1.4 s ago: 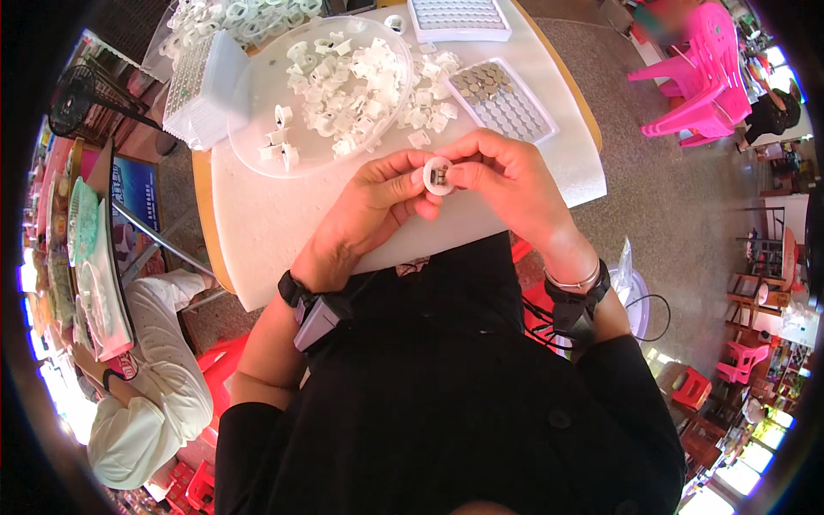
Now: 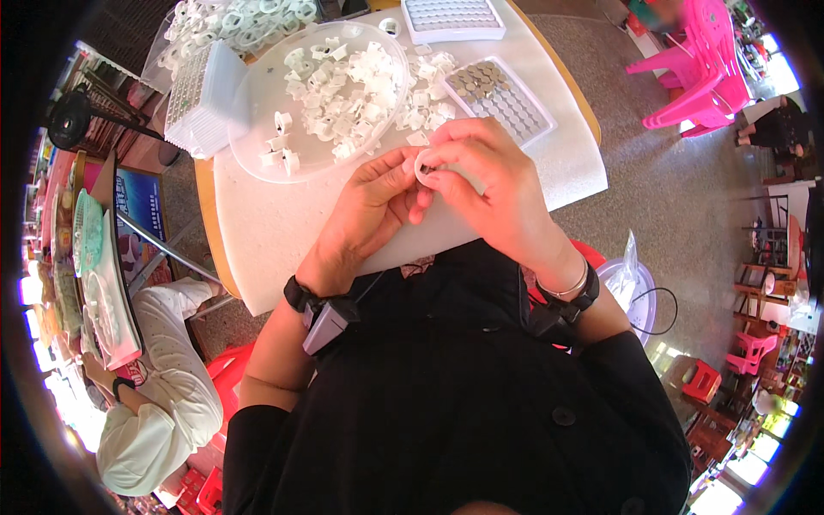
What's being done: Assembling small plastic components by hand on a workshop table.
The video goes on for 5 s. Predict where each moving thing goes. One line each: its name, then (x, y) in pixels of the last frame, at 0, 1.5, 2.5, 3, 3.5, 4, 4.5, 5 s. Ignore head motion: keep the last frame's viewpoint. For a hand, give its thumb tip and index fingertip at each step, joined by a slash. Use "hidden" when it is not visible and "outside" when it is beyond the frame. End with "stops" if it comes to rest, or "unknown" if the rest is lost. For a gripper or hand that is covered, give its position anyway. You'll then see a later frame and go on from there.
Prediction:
round white plastic ring housing: (426, 167) (419, 166) (430, 167) (430, 169) (435, 175) stops
small white plastic battery cover: hidden hidden (433, 166) (434, 167) (439, 174) (442, 176) stops
left hand: (406, 155)/(429, 159) (395, 164)/(418, 156) (413, 170)/(429, 157) (415, 172)/(432, 159) (418, 179)/(436, 165) stops
right hand: (441, 172)/(439, 157) (461, 156)/(458, 144) (448, 182)/(444, 169) (448, 180)/(446, 164) (450, 187)/(445, 170) (449, 190)/(450, 174) (458, 196)/(454, 182) (460, 196)/(459, 183)

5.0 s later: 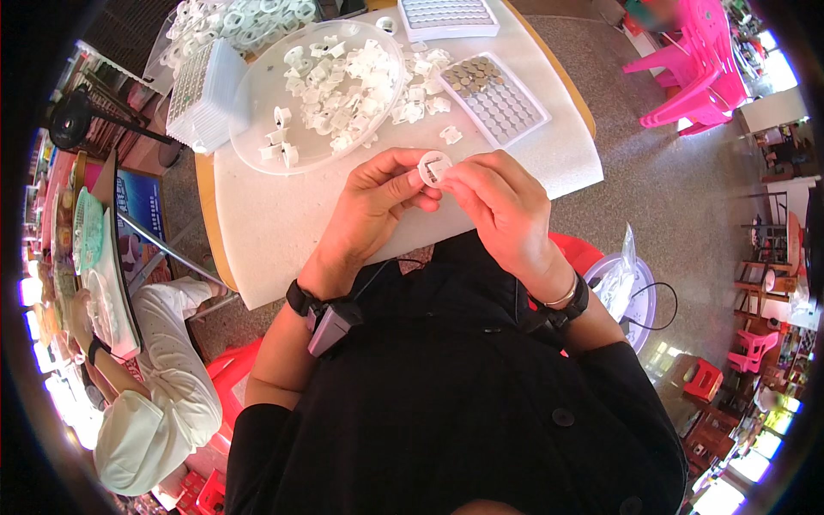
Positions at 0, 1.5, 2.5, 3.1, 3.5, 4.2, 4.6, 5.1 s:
round white plastic ring housing: (435, 169) (439, 163) (456, 145) hidden hidden hidden hidden hidden
round white plastic ring housing: hidden hidden hidden hidden hidden (336, 101) (380, 89) (416, 150)
left hand: (418, 173)/(434, 159) (431, 173)/(437, 154) (414, 175)/(423, 163) (425, 178)/(430, 170) (429, 182)/(435, 172) (429, 179)/(434, 170) (417, 166)/(427, 163) (406, 159)/(408, 157)
right hand: (456, 185)/(455, 172) (457, 174)/(458, 152) (474, 142)/(471, 136) (403, 80)/(398, 76) (357, 110)/(359, 103) (350, 104)/(349, 95) (396, 82)/(380, 81) (438, 144)/(425, 140)

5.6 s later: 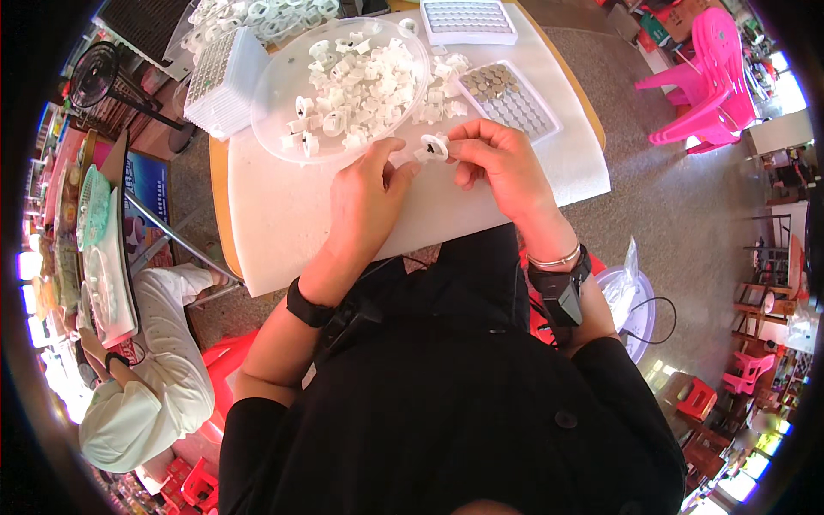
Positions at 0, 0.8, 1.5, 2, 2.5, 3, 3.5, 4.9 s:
left hand: (406, 170)/(398, 153) (419, 155)/(422, 160) (424, 146)/(441, 141) (425, 148)/(444, 145) (419, 143)/(442, 139) (432, 151)/(455, 150) (421, 147)/(443, 147) (433, 157)/(454, 150)
right hand: (456, 145)/(450, 144) (453, 143)/(452, 140) (516, 90)/(511, 90) (511, 109)/(517, 109) (459, 150)/(458, 144) (459, 159)/(467, 156) (532, 82)/(530, 83) (457, 160)/(460, 152)

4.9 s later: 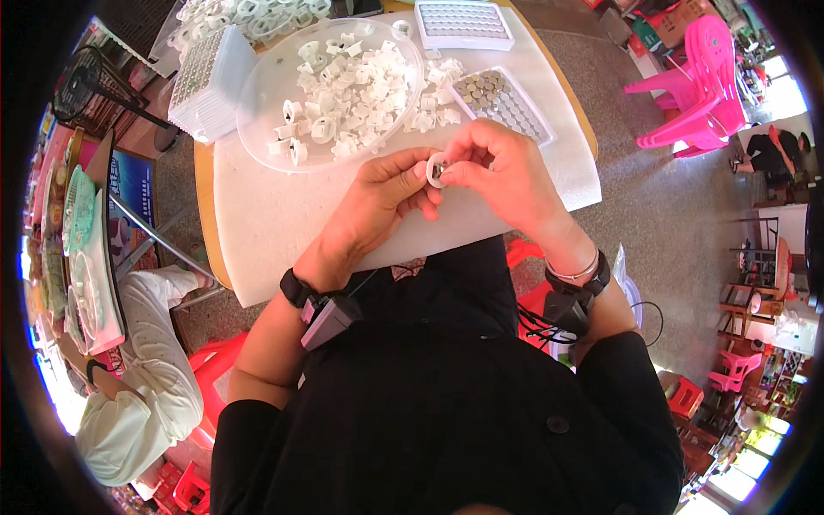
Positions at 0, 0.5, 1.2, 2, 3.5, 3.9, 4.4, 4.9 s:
round white plastic ring housing: (436, 170) (438, 181) (441, 186) (444, 175) (440, 169) (433, 170) (449, 163) (323, 169)
left hand: (427, 166)/(447, 158) (426, 168)/(450, 169) (435, 174)/(454, 179) (427, 164)/(450, 170) (425, 159)/(441, 159) (417, 153)/(439, 158) (430, 159)/(452, 153) (294, 172)/(329, 156)
right hand: (451, 170)/(454, 162) (447, 183)/(443, 171) (452, 187)/(458, 176) (452, 182)/(448, 161) (443, 186)/(454, 160) (448, 179)/(456, 160) (465, 158)/(464, 157) (411, 173)/(408, 163)

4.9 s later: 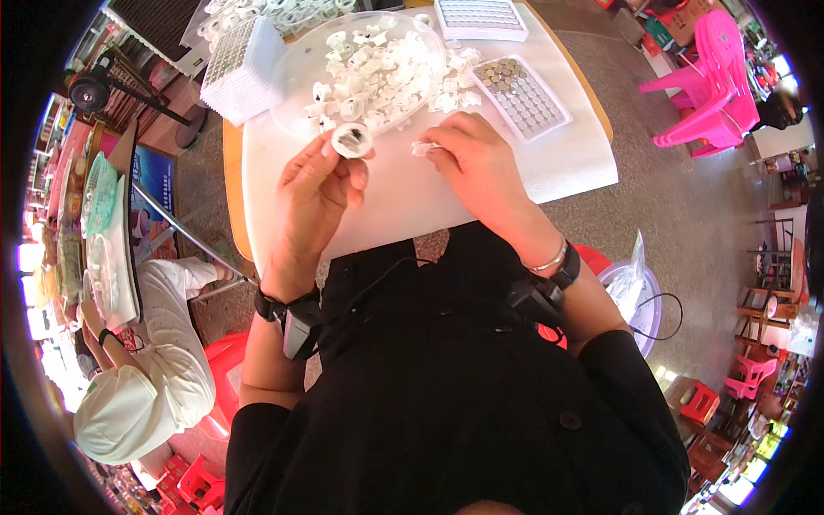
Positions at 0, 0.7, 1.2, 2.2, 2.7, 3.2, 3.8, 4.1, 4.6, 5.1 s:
round white plastic ring housing: (352, 140) (395, 156) (396, 159) (433, 172) (447, 200) (458, 213) (469, 216) stops
small white plastic battery cover: (422, 149) (459, 150) (460, 152) (459, 171) (451, 203) (463, 219) (477, 224) (478, 222) stops
left hand: (325, 142)/(358, 129) (373, 155)/(399, 148) (372, 158)/(399, 149) (408, 171)/(435, 161) (424, 197)/(452, 185) (433, 208)/(464, 200) (445, 210)/(476, 196) stops
right hand: (435, 150)/(432, 141) (471, 150)/(462, 143) (472, 152)/(467, 148) (483, 174)/(476, 167) (479, 210)/(467, 204) (490, 225)/(476, 221) (506, 232)/(495, 230) unknown

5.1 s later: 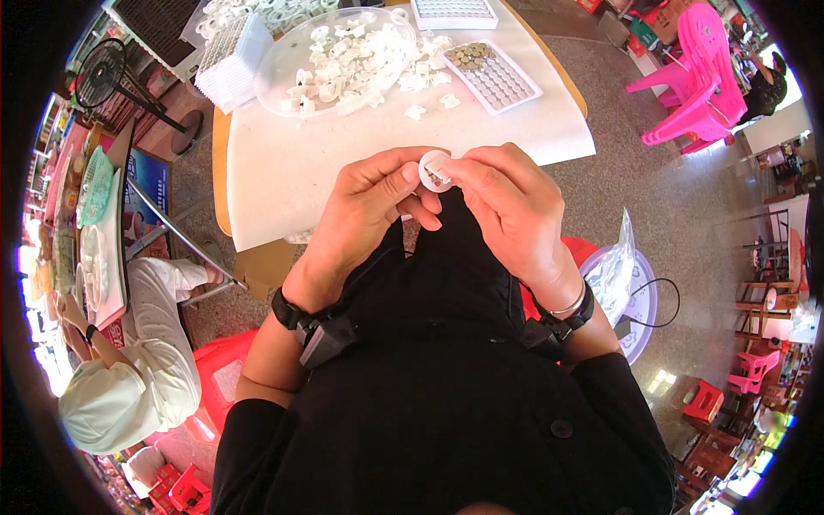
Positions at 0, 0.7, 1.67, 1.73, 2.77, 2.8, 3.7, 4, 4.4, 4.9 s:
round white plastic ring housing: (436, 171) (439, 174) (434, 149) (432, 142) (442, 116) stops
small white plastic battery cover: (439, 167) (443, 171) (435, 146) (434, 139) (445, 111) (445, 113) (441, 108) stops
left hand: (413, 164)/(441, 157) (415, 166)/(445, 157) (407, 137)/(438, 138) (407, 131)/(438, 133) (426, 109)/(449, 111) (426, 109)/(450, 112) (426, 109)/(448, 114) (425, 106)/(447, 108) (428, 109)/(448, 112) (429, 110)/(449, 116)
right hand: (466, 180)/(450, 163) (473, 187)/(454, 167) (464, 159)/(439, 134) (463, 153)/(440, 127) (469, 120)/(452, 105) (470, 121)/(453, 106) (459, 125)/(442, 103) (469, 124)/(451, 99) (465, 124)/(446, 99) (461, 122)/(444, 97)

